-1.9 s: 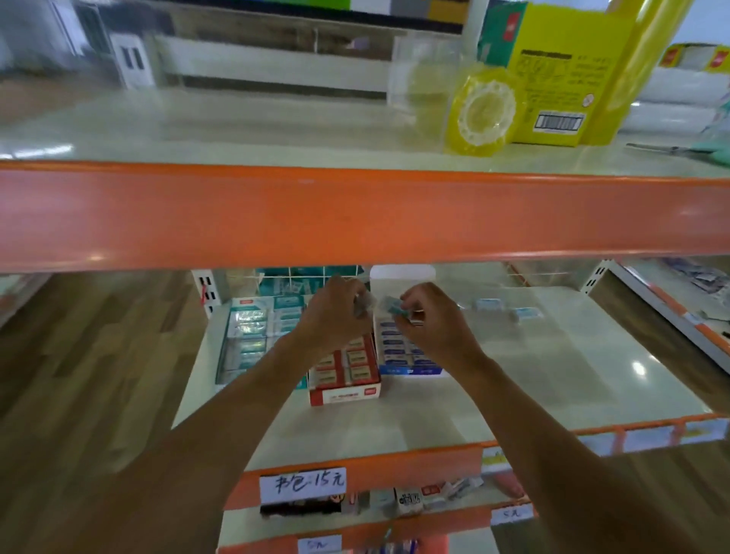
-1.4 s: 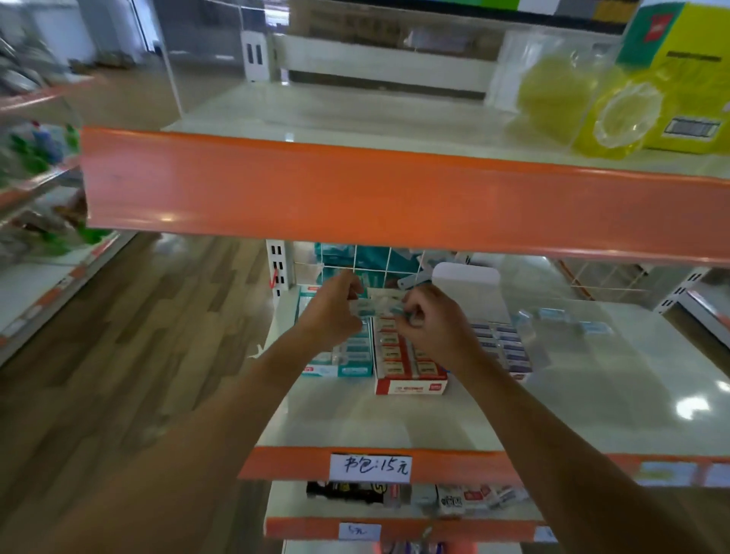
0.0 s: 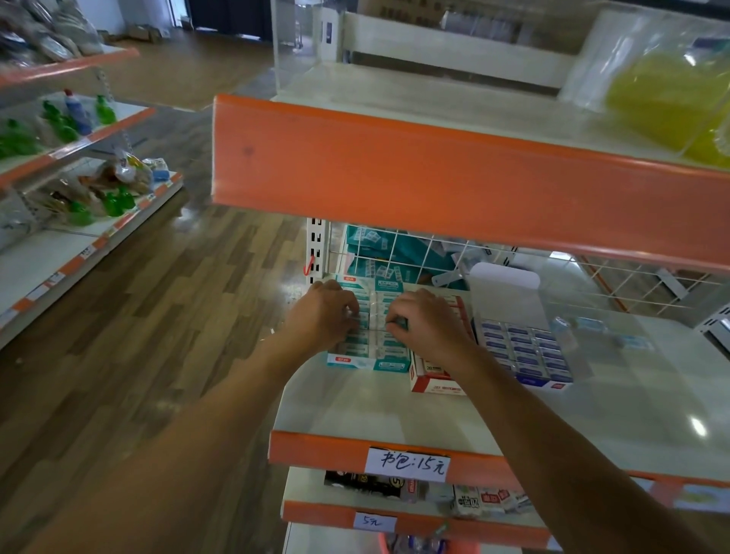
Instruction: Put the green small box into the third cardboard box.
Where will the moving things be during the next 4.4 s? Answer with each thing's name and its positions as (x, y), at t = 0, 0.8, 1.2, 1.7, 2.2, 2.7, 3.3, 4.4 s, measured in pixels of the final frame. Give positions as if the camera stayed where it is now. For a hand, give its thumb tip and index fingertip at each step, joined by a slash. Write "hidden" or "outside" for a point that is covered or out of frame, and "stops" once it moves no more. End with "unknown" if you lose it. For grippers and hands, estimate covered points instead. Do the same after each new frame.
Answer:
small green box in clear case: (561, 323) (561, 323) (561, 323) (580, 331) (602, 340) (625, 349) hidden (412, 305)
small green box in clear case: (635, 343) (635, 343) (635, 343) (635, 343) (623, 362) (628, 368) (583, 341) (444, 315)
left hand: (359, 315)/(358, 307) (434, 299)/(427, 286) (547, 318)/(539, 302) (582, 332)/(569, 329) (591, 348)/(582, 339) (609, 354)/(619, 340) (545, 340)/(547, 305) (415, 324)/(415, 302)
right hand: (386, 322)/(389, 322) (454, 310)/(459, 287) (573, 341)/(580, 314) (623, 366)/(631, 337) (626, 357)/(627, 358) (623, 368)/(626, 361) (577, 340)/(582, 333) (449, 307)/(446, 301)

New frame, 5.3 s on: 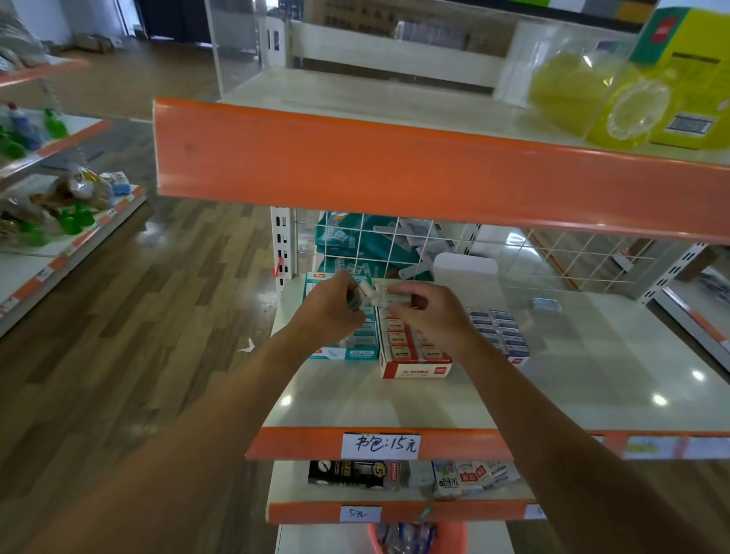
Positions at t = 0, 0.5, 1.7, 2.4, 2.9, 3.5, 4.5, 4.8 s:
small green box in clear case: (365, 294) (357, 290) (330, 315) (330, 326) (329, 327) (339, 326) stops
small green box in clear case: (396, 298) (392, 294) (368, 321) (363, 324) stops
left hand: (359, 313)/(359, 292) (356, 309)/(354, 289) (320, 324)/(321, 307) (326, 314)/(325, 315) (330, 325)/(327, 314) (341, 319)/(338, 303) (551, 305)/(537, 288) (555, 302)/(538, 288)
right hand: (393, 304)/(388, 288) (391, 308)/(390, 285) (361, 331)/(364, 319) (361, 331)/(363, 321) (359, 333)/(362, 322) (357, 322)/(361, 316) (561, 322)/(561, 301) (554, 318)/(548, 300)

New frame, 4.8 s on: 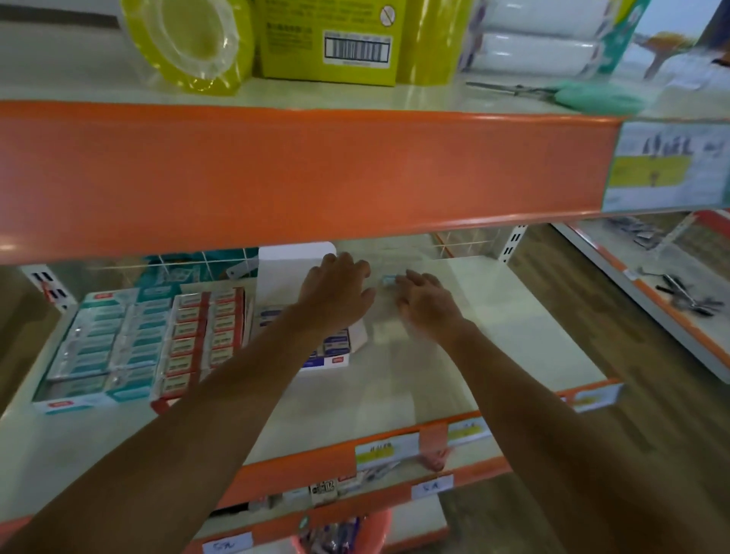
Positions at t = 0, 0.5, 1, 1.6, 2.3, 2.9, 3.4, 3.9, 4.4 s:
small green box in clear case: (391, 279) (388, 305) (330, 281) (196, 309) (59, 367) (43, 389) (37, 392) (43, 394) (43, 394)
left hand: (376, 285)/(365, 269) (369, 292)/(359, 279) (293, 300)/(290, 282) (166, 317)/(172, 305) (27, 362)/(55, 340) (33, 389)/(47, 358) (46, 387)/(55, 374) (73, 369)/(93, 360) (64, 373)/(85, 357)
right hand: (400, 297)/(398, 276) (386, 311)/(389, 296) (319, 289)/(323, 257) (200, 325)/(201, 297) (93, 348)/(81, 336) (84, 392)/(83, 364) (94, 385)/(94, 376) (130, 363)/(137, 347) (130, 343)/(139, 323)

